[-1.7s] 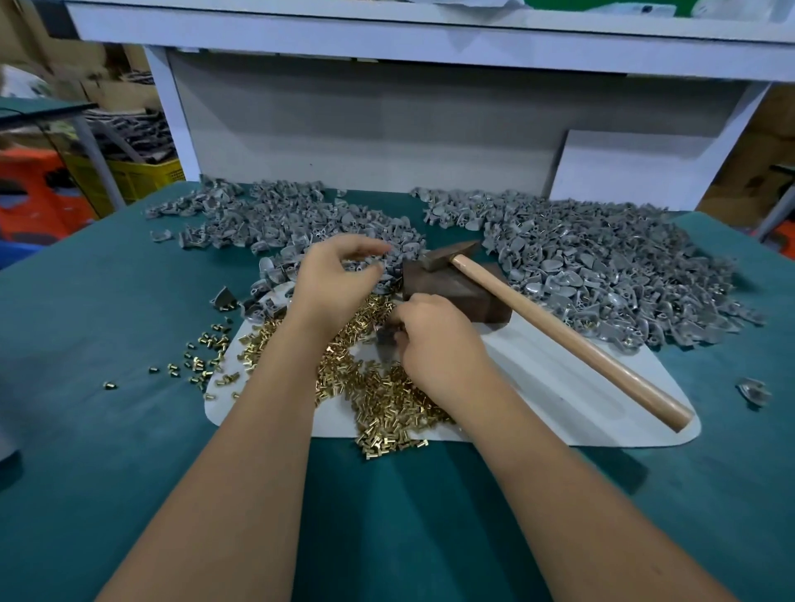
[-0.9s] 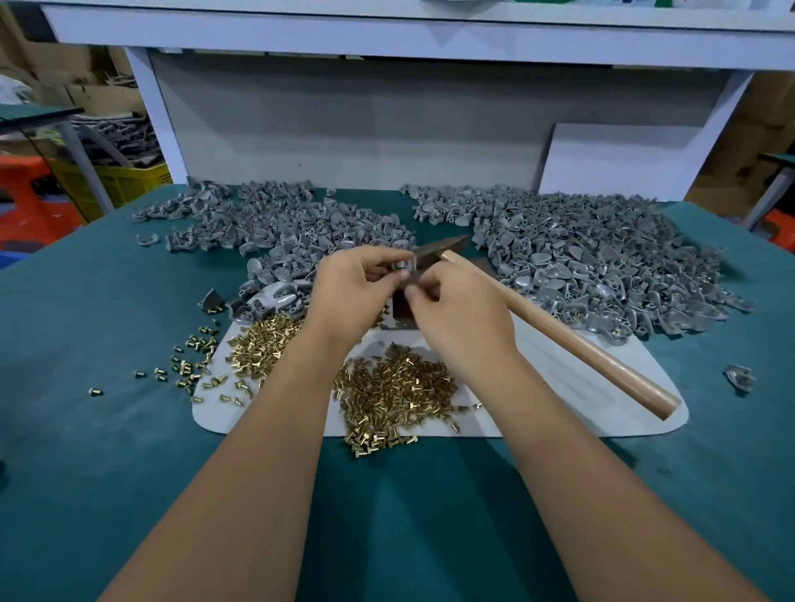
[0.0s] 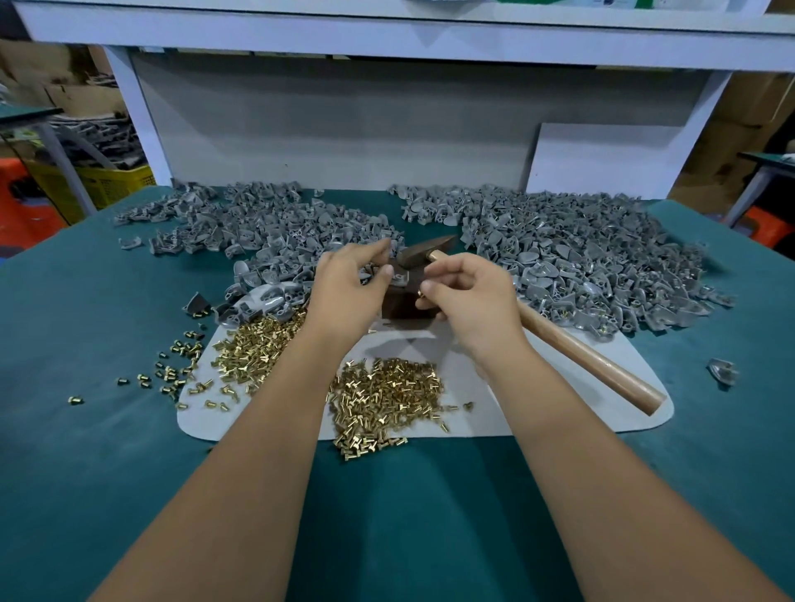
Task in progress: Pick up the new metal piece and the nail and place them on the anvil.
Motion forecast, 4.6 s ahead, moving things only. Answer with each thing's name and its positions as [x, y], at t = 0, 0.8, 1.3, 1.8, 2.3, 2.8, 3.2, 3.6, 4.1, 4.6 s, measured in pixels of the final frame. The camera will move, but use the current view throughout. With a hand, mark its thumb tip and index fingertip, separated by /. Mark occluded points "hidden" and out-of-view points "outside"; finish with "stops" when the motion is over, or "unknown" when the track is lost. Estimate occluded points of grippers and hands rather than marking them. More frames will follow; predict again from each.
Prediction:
small grey metal piece: [397, 277] [418, 278] [396, 276] [401, 278] [400, 279] [400, 278] [402, 279] [403, 278] [405, 277] [397, 275]
small brass nail: [420, 293] [422, 266] [427, 266] [400, 271] [398, 272] hidden hidden hidden hidden hidden
left hand: [388, 263]/[388, 232] [419, 267]/[427, 274] [378, 258]/[393, 256] [388, 269]/[397, 268] stops
right hand: [424, 289]/[425, 275] [428, 268]/[424, 256] [432, 266]/[429, 262] [405, 265]/[396, 269] [402, 266]/[397, 273] [401, 266]/[398, 271] [405, 266]/[401, 275] [408, 268]/[401, 273] [430, 263]/[407, 256] [403, 260]/[398, 271]

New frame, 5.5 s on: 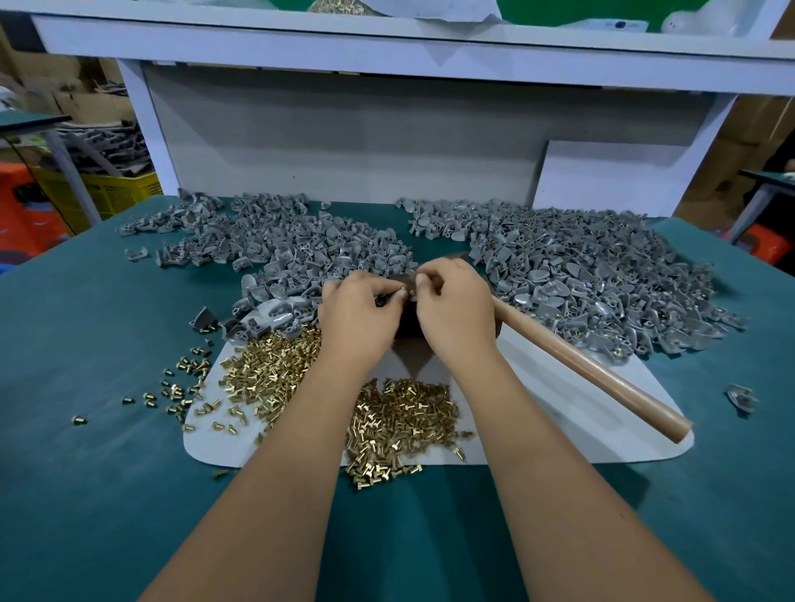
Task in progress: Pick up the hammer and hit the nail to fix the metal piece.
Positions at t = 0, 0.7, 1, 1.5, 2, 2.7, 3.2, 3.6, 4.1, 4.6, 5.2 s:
wooden-handled hammer: [554, 345] [550, 343] [578, 314] [581, 314] [575, 317] [577, 326] [565, 341] [563, 347] [581, 320] [548, 343] [551, 340]
left hand: [399, 284]/[403, 279] [400, 285]/[403, 286] [405, 284]/[402, 286] [408, 286]/[404, 289] [407, 286]/[405, 291] [405, 287]/[404, 291] [402, 289]/[401, 292] [400, 287]/[405, 293] [401, 286]/[406, 292] [400, 282]/[407, 294] [417, 291]/[420, 294]
right hand: [423, 270]/[414, 272] [492, 310]/[512, 326] [512, 277]/[514, 263] [525, 299]/[486, 240] [507, 284]/[474, 222] [517, 294]/[488, 233] [512, 310]/[487, 247] [511, 316]/[490, 254] [522, 285]/[503, 233] [496, 303]/[488, 294] [424, 278]/[437, 285]

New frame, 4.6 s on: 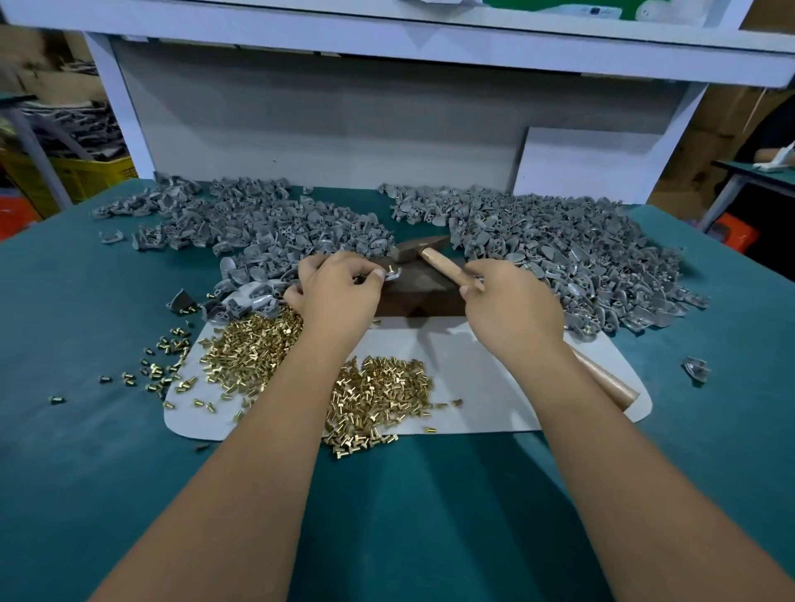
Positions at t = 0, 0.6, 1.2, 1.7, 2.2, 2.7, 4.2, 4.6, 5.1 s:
wooden-handled hammer: [519, 320] [522, 317] [522, 317] [522, 317] [520, 319] [542, 300] [540, 310] [531, 331] [530, 334]
small brass nail: [391, 268] hidden hidden [406, 276] [401, 272] stops
left hand: [379, 264]/[386, 276] [396, 272]/[399, 275] [393, 273]/[398, 274] [394, 271]/[400, 274] [387, 268]/[388, 272] stops
right hand: [472, 283]/[465, 275] [402, 259]/[416, 267] [412, 290]/[410, 281] [434, 227]/[435, 258] [471, 284]/[488, 308] [502, 264]/[492, 213] [494, 315]/[479, 249] [488, 305]/[470, 243] [488, 307]/[469, 246]

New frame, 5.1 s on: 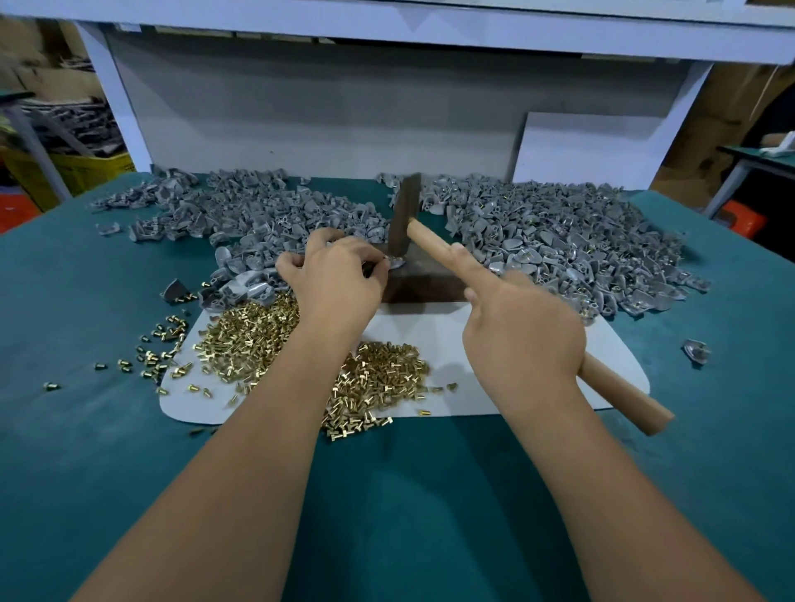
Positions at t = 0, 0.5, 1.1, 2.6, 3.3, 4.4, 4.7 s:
wooden-handled hammer: [525, 317] [530, 306] [531, 302] [504, 291] stops
left hand: [379, 255]/[384, 261] [380, 256]/[383, 261] [380, 256]/[387, 263] [391, 259]/[391, 260] [393, 257]/[396, 258] stops
right hand: [483, 291]/[463, 229] [484, 288]/[468, 226] [499, 274]/[497, 219] [402, 247]/[411, 247] [405, 251]/[399, 261] [399, 255]/[399, 260] [418, 241]/[404, 251]

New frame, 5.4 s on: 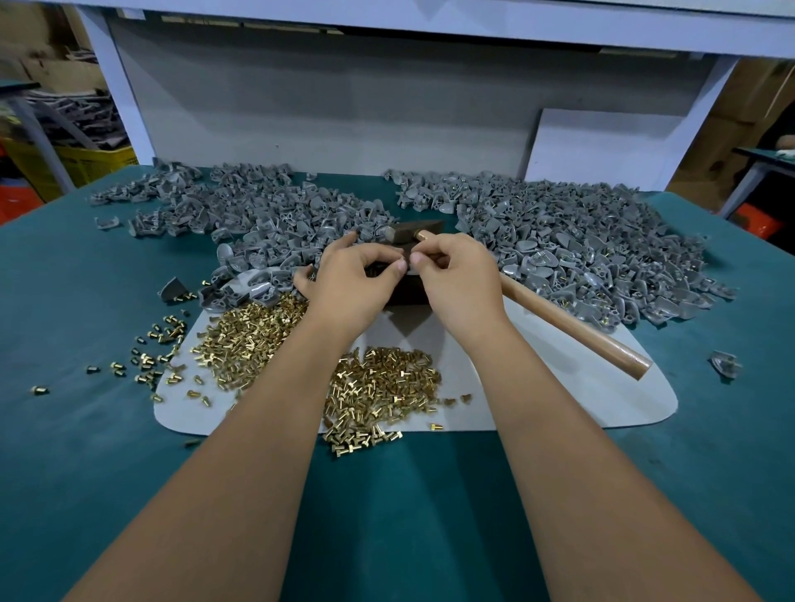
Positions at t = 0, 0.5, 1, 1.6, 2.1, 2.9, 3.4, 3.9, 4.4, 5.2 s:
wooden-handled hammer: [524, 297] [524, 297] [524, 297] [524, 297] [524, 297] [560, 280] [561, 281] [550, 307] [549, 318] [545, 306]
left hand: [401, 258]/[406, 255] [400, 259]/[412, 258] [399, 255]/[407, 251] [404, 259]/[407, 253] [400, 256]/[405, 252] [391, 255]/[394, 257] [392, 250]/[391, 252] stops
right hand: [416, 251]/[407, 250] [420, 257]/[410, 263] [434, 238]/[413, 242] [420, 252]/[411, 262] [421, 243]/[413, 252] [509, 251]/[523, 251] [513, 268]/[502, 194] [499, 280]/[474, 206] [497, 286]/[468, 214] [502, 285]/[478, 211]

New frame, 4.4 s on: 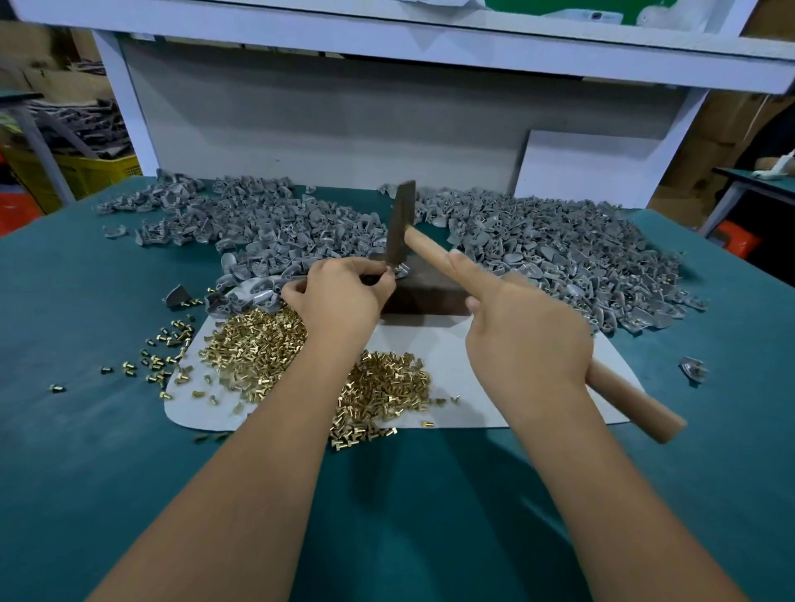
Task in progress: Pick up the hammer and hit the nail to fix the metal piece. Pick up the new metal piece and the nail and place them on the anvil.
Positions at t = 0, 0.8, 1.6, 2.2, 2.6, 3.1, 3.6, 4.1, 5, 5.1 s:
wooden-handled hammer: [528, 323] [525, 312] [525, 312] [523, 341] [507, 311] stops
small grey metal piece: [400, 271] [401, 270] [400, 268] [407, 267] [414, 279] [418, 280] [421, 280] [425, 281] hidden hidden
small brass nail: [400, 266] [401, 266] [400, 264] [408, 262] [415, 274] hidden hidden hidden hidden hidden
left hand: [387, 260]/[384, 265] [386, 257]/[382, 262] [386, 259]/[389, 264] [399, 256]/[406, 266] [402, 271]/[406, 273] [428, 278]/[440, 269] [431, 296]/[435, 290] [428, 295]/[432, 280] [324, 231]/[319, 219] [323, 231]/[318, 219]
right hand: [484, 294]/[457, 229] [488, 293]/[466, 226] [494, 286]/[492, 233] [490, 302]/[492, 285] [465, 271]/[462, 271] [442, 251]/[420, 263] [443, 258]/[427, 295] [433, 259]/[437, 270] [288, 378]/[290, 317] [298, 358]/[297, 330]

